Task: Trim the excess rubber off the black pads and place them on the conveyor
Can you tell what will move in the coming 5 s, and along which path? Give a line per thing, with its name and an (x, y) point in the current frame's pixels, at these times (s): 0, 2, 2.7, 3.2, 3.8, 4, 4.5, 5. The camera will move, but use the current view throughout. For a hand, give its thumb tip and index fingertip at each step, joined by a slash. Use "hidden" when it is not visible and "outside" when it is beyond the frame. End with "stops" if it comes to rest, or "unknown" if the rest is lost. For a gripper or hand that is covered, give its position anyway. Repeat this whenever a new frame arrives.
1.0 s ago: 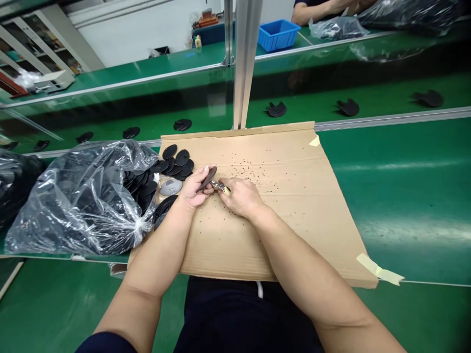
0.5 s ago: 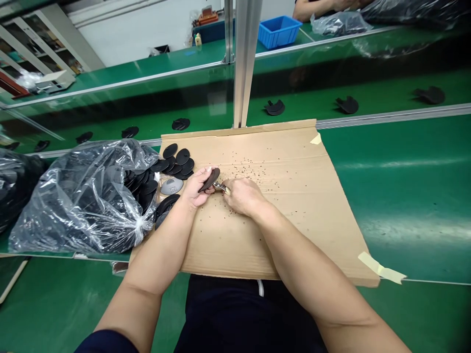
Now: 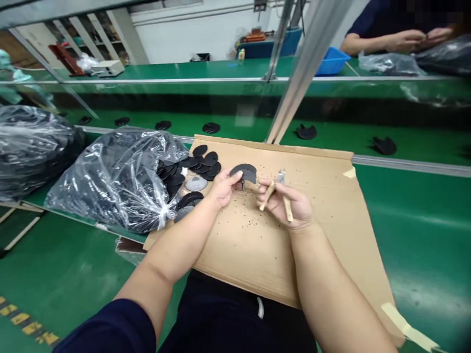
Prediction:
yellow-handled cutters: (280, 188) (233, 167) (274, 184) (268, 188) (268, 188) (270, 188) (264, 192) (273, 187)
curved black rubber pad: (244, 174) hidden (240, 174) (235, 182) (235, 182) (236, 181) (240, 183) (223, 171)
flat black oval pad: hidden (222, 166) (258, 182) (253, 186) (253, 186) (253, 184) (249, 181) (238, 172)
right hand: (268, 186)/(259, 184) (227, 172)/(228, 170) (258, 183)/(260, 179) (255, 189)/(253, 183) (254, 186)/(258, 193) (254, 185)/(256, 189) (254, 188)/(248, 182) (262, 182)/(263, 177)

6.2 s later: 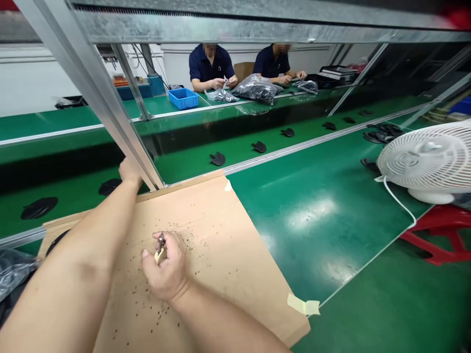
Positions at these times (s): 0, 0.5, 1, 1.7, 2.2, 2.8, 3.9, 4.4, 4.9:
yellow-handled cutters: (160, 248) (154, 247) (147, 258) (139, 265) (143, 266) (147, 257) (134, 277) (131, 283) (129, 288)
curved black rubber pad: (142, 196) (81, 261) (97, 276) (96, 274) (100, 272) (111, 261) (103, 268) (103, 277) (100, 282)
right hand: (147, 256)/(154, 238) (137, 257)/(148, 232) (135, 280)/(139, 239) (143, 277)/(131, 256) (152, 276)/(131, 263) (134, 279)/(134, 252) (128, 294)/(120, 267) (133, 292)/(123, 274) (131, 298)/(118, 282)

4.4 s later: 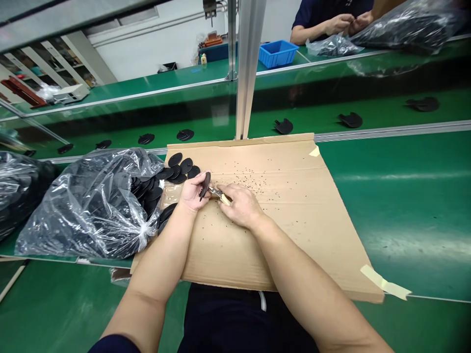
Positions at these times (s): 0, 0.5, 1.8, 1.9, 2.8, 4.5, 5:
yellow-handled cutters: (220, 195) (220, 196) (221, 199) (220, 199) (236, 142) (192, 158) (243, 183)
curved black rubber pad: (205, 184) (202, 186) (204, 193) (202, 189) (223, 172) (222, 173) (222, 177)
flat black oval pad: hidden hidden hidden hidden hidden (190, 162) (230, 184)
left hand: (207, 174)/(208, 173) (207, 176)/(211, 174) (213, 182)/(216, 180) (211, 178)/(214, 177) (213, 170)/(207, 165) (221, 175)/(219, 168) (220, 174)/(221, 169)
right hand: (222, 201)/(216, 188) (222, 202)/(213, 190) (230, 206)/(219, 202) (224, 207)/(214, 201) (228, 146)/(229, 139) (194, 161)/(193, 158) (237, 185)/(237, 182)

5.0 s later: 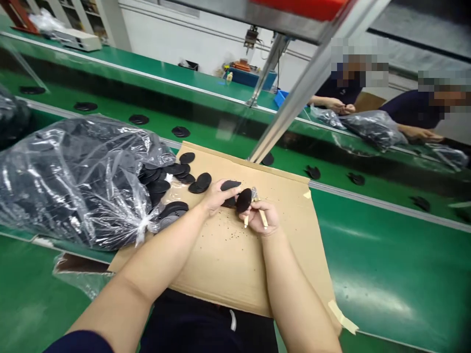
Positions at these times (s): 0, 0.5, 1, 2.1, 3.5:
curved black rubber pad: (230, 189) (216, 187) (216, 192) (218, 194) (201, 139)
left hand: (240, 189)/(237, 183) (243, 197)/(236, 184) (246, 199)/(241, 189) (239, 190)/(241, 193) (245, 145)/(241, 142)
right hand: (252, 204)/(251, 201) (247, 198)/(250, 200) (246, 198)/(248, 198) (244, 204)/(241, 199) (255, 194)/(255, 192)

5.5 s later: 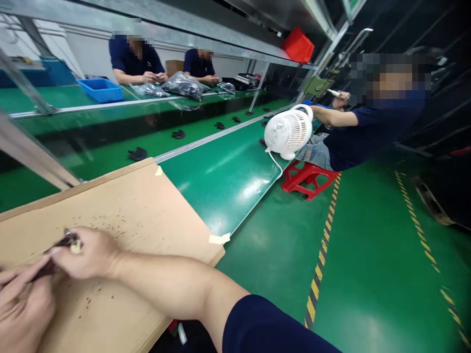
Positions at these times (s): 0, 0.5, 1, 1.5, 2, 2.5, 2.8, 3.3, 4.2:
yellow-handled cutters: (74, 242) (72, 240) (79, 236) (75, 244) (62, 251) (63, 253) (66, 252) (70, 251) (64, 261)
curved black rubber pad: (49, 261) (48, 259) (18, 262) (39, 258) outside (1, 272) (3, 273) outside (4, 279)
right hand: (40, 258)/(61, 247) (44, 250)/(53, 246) (49, 257)/(69, 239) (56, 254)/(54, 250) (52, 262)/(54, 245) (53, 262)/(54, 245) (63, 257)/(56, 247) (76, 253)/(62, 251) (60, 269)/(50, 261)

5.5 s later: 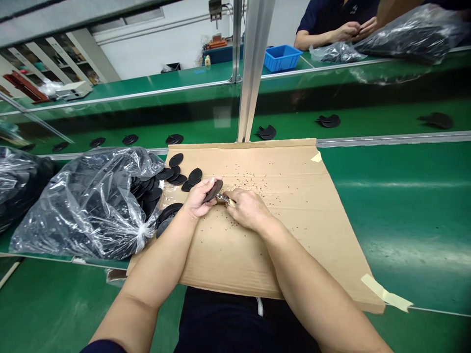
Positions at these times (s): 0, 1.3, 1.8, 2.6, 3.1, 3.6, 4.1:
yellow-handled cutters: (226, 199) (194, 167) (193, 170) (222, 174) (248, 178) (241, 183) (242, 182)
curved black rubber pad: (213, 190) hidden hidden (222, 173) (216, 179) (219, 182) (218, 183)
flat black oval pad: (195, 176) (195, 176) (198, 181) (214, 183) (227, 185) stops
right hand: (230, 204)/(223, 199) (192, 173)/(199, 169) (190, 175)/(196, 170) unknown

